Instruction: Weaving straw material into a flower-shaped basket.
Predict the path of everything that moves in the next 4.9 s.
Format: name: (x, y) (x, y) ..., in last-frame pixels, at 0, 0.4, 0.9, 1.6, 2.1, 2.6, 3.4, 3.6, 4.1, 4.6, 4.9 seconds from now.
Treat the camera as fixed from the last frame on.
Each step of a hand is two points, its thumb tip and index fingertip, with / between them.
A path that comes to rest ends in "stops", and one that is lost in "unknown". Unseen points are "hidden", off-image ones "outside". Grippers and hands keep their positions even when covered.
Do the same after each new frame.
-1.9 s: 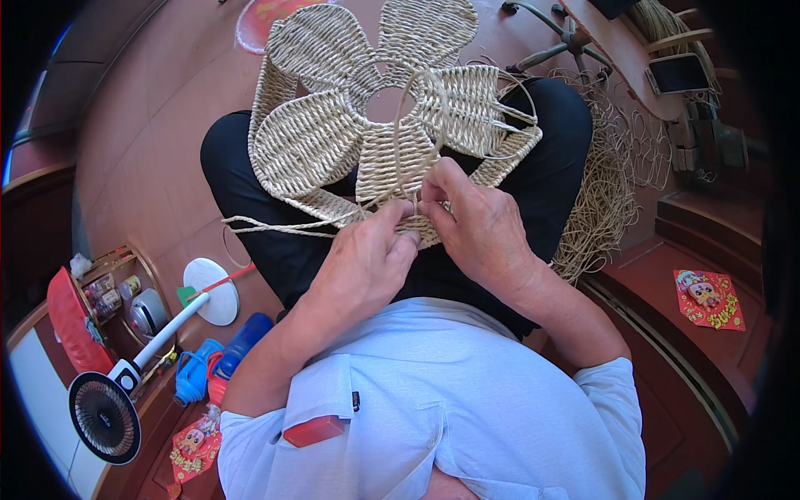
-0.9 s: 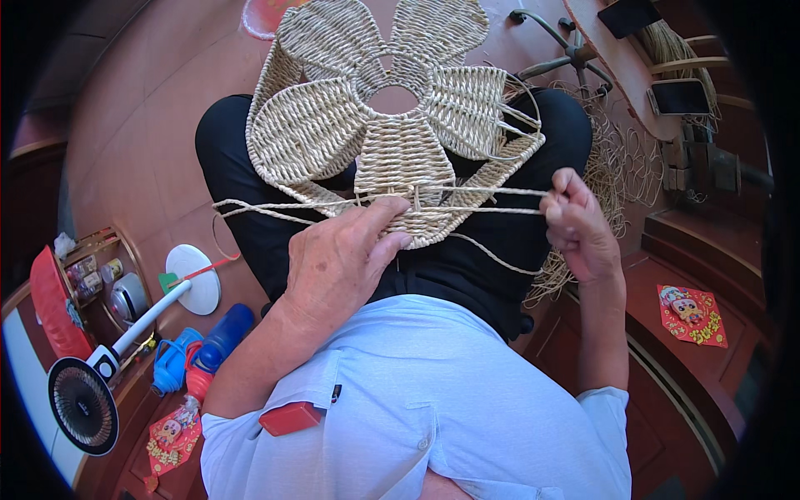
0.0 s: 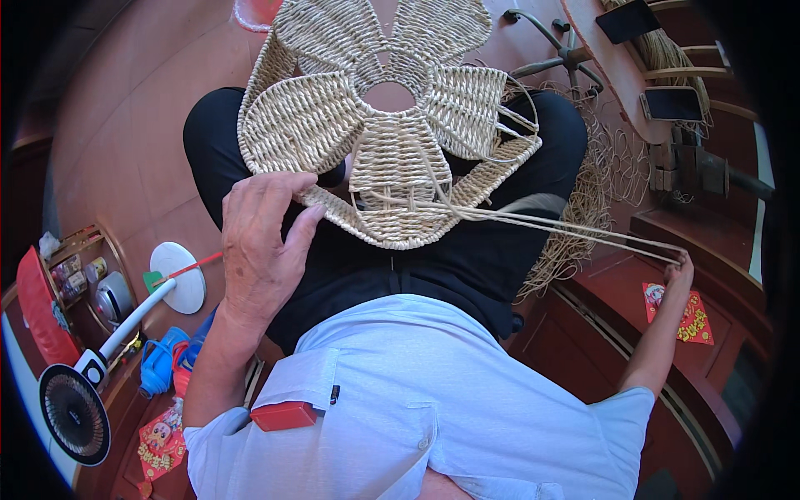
long twisted straw cord: (625, 239) (536, 226) (455, 204) (595, 228) (461, 192) (542, 235) (550, 181) (550, 179) (542, 180) (540, 181) (518, 185)
left hand: (310, 208)/(309, 177) (323, 198)/(325, 174) (324, 199)/(329, 180) (309, 181)/(313, 165) (334, 190)/(341, 176) (446, 209)/(434, 206) (448, 212)/(431, 209) (447, 206)/(434, 204) (442, 205)/(432, 204) (414, 215)/(422, 193) (419, 260)/(405, 243)
right hand: (684, 245)/(684, 250) (562, 195)/(554, 174) (463, 203)/(467, 196) (697, 268)/(700, 273) (474, 197)/(479, 188) (625, 167)/(627, 171) (485, 190)/(492, 188) (476, 184)/(475, 169) (468, 213)/(455, 145) (456, 220)/(447, 155) (434, 229)/(438, 213)

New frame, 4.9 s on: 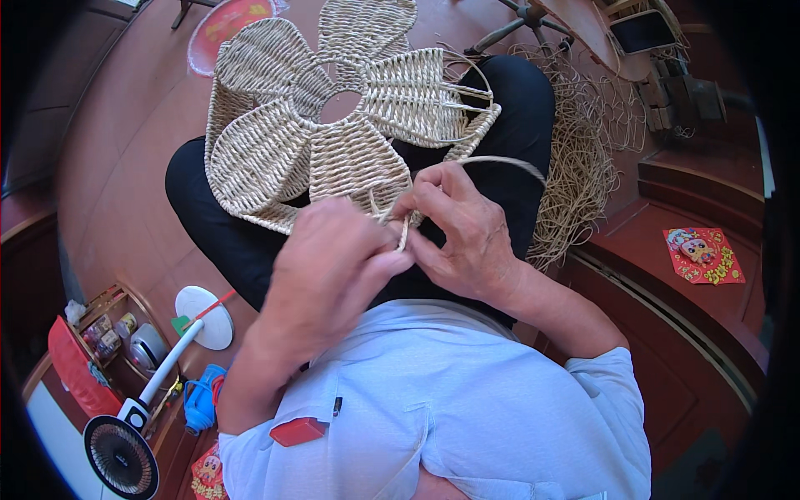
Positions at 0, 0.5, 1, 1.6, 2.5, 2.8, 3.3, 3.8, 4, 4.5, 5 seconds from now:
long twisted straw cord: (494, 159) (203, 283) (358, 292) (177, 202) (244, 167) (250, 163) (259, 164) (298, 153) (247, 218) (273, 196) (276, 198)
left hand: (390, 262)/(371, 248) (37, 358)/(44, 357) (328, 269)/(326, 246) (44, 229)/(41, 217) (383, 172)/(404, 135) (400, 221)/(435, 163) (344, 229)/(340, 226) (306, 190)/(313, 175) (349, 190)/(363, 175) (341, 221)/(329, 182) (352, 214)/(318, 158)
right hand: (409, 226)/(408, 209) (424, 195)/(435, 181) (422, 196)/(440, 175) (424, 200)/(442, 187) (419, 205)/(423, 198) (426, 202)/(422, 192) (435, 207)/(428, 185) (393, 238)/(376, 210) (381, 243)/(371, 211) (380, 241)/(380, 218) (388, 235)/(381, 217)

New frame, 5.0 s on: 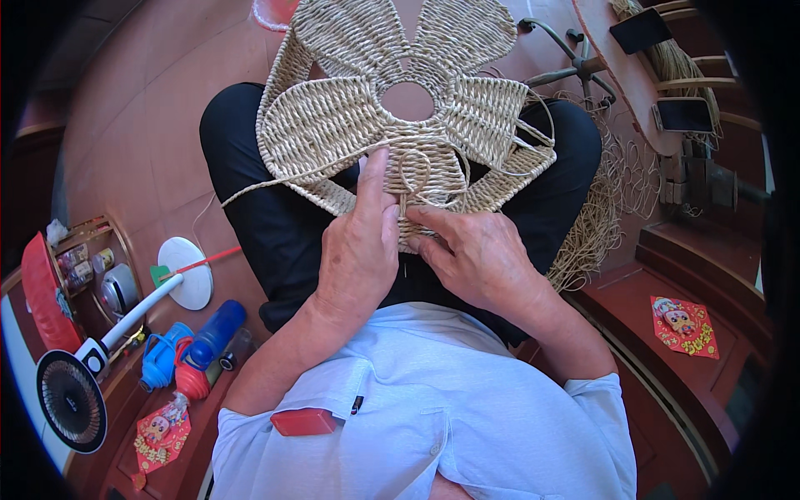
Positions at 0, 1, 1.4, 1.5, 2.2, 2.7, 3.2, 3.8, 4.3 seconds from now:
flower-shaped woven straw basket: (408, 122) (400, 124) (394, 124) (378, 124) (398, 125) (396, 123) (396, 121) (403, 121) (399, 126)
long twisted straw cord: (319, 171) (319, 208) (173, 257) (144, 273) (196, 166) (221, 182) (244, 190) (325, 223) (295, 191)
left hand: (391, 209)/(376, 144) (279, 187)/(302, 183) (79, 257)/(87, 260) (62, 264)/(64, 268) (164, 177)/(166, 175) (172, 168)/(172, 145) (221, 201)/(219, 201) (321, 232)/(312, 225) (308, 198)/(310, 169)
right hand: (422, 239)/(417, 219) (418, 252)/(410, 210) (418, 249)/(410, 210) (419, 248)/(410, 209) (416, 249)/(411, 205) (417, 252)/(413, 207) (412, 253)/(412, 208) (385, 224)/(388, 213) (374, 212)/(389, 217)

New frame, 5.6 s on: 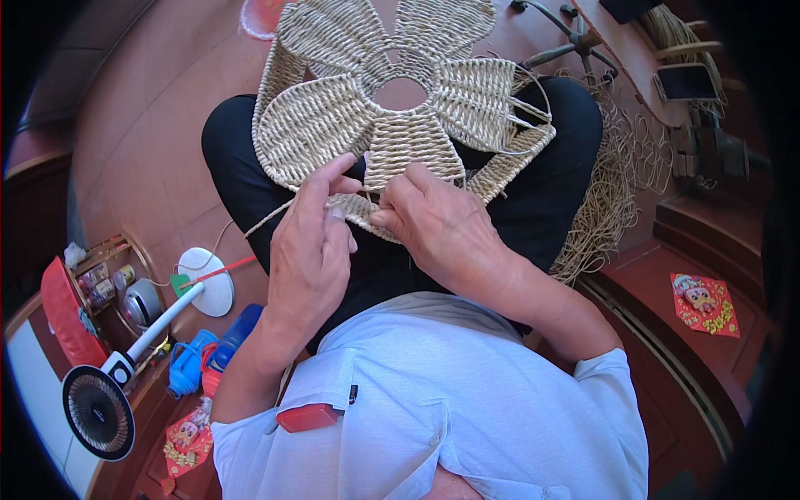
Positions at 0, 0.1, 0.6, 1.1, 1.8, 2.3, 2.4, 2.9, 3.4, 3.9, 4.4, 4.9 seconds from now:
long twisted straw cord: (269, 216) (276, 214) (434, 175) (356, 206) (152, 202) (241, 160) (254, 173) (258, 188) (302, 167) (455, 153) (353, 192) (368, 186)
left hand: (343, 225)/(356, 166) (357, 225)/(370, 171) (157, 228)/(164, 223) (110, 233)/(112, 247) (67, 225)/(71, 234) (333, 220)/(329, 164) (339, 219)/(336, 165) (361, 221)/(364, 164) (374, 213)/(380, 200) (408, 197)/(403, 194) (411, 230)/(413, 205) (432, 243)/(424, 203)
right hand: (384, 211)/(394, 201) (380, 210)/(401, 213) (685, 135)/(684, 166) (745, 185)/(740, 181) (356, 205)/(377, 205) (369, 205)/(383, 206) (372, 204)/(386, 205) (395, 210)/(398, 200) (414, 230)/(441, 225) (558, 124)/(574, 114) (445, 202)/(453, 196) (440, 187)/(451, 170)

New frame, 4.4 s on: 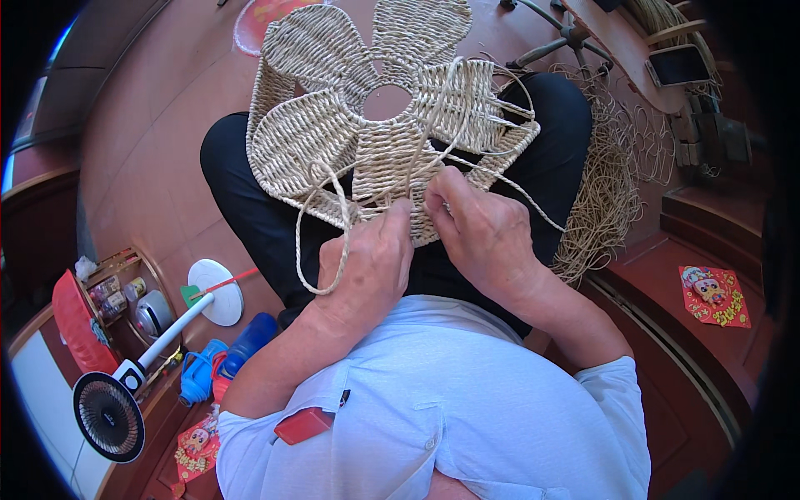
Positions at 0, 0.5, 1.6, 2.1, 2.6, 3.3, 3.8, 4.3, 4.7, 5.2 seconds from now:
flower-shaped woven straw basket: (388, 122) (393, 121) (384, 125) (381, 125) (418, 117) (390, 122) (395, 125) (394, 124) (391, 124) (384, 124)
long twisted straw cord: (344, 200) (359, 194) (626, 225) (483, 209) (666, 177) (513, 197) (553, 209) (553, 198) (549, 194) (548, 193)
left hand: (403, 235)/(404, 210) (424, 247)/(415, 208) (436, 210)/(431, 192) (432, 215)/(427, 203) (449, 208)/(440, 204) (456, 193)/(443, 196) (454, 200)/(441, 198) (455, 201)/(442, 203) (447, 203)/(439, 200) (418, 214)/(434, 190)
right hand: (434, 206)/(441, 199) (429, 191)/(437, 174) (743, 242)/(742, 241) (498, 215)/(501, 205) (758, 233)/(752, 228) (503, 210)/(494, 160) (493, 228)/(486, 200) (486, 228)/(476, 158) (476, 221)/(460, 152) (468, 220)/(440, 149)

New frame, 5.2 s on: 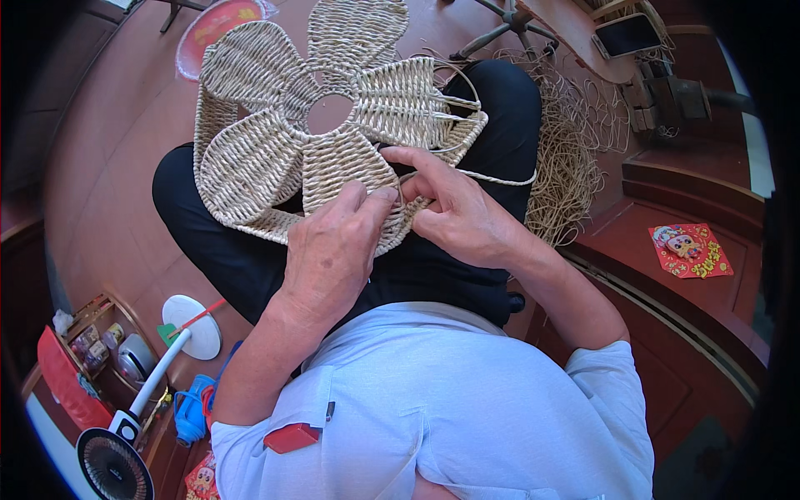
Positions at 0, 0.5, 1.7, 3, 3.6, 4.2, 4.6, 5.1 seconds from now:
long twisted straw cord: (504, 181) (504, 173) (150, 265) (233, 228) (228, 249) (215, 203) (299, 175) (300, 169)
left hand: (375, 222)/(388, 195) (390, 213)/(381, 200) unknown
right hand: (426, 220)/(389, 153) (402, 206)/(390, 158) (409, 202)/(423, 185) (402, 204)/(411, 193) (414, 202)/(403, 156) (397, 223)/(381, 202) (375, 232)/(361, 213) (362, 239)/(362, 214)

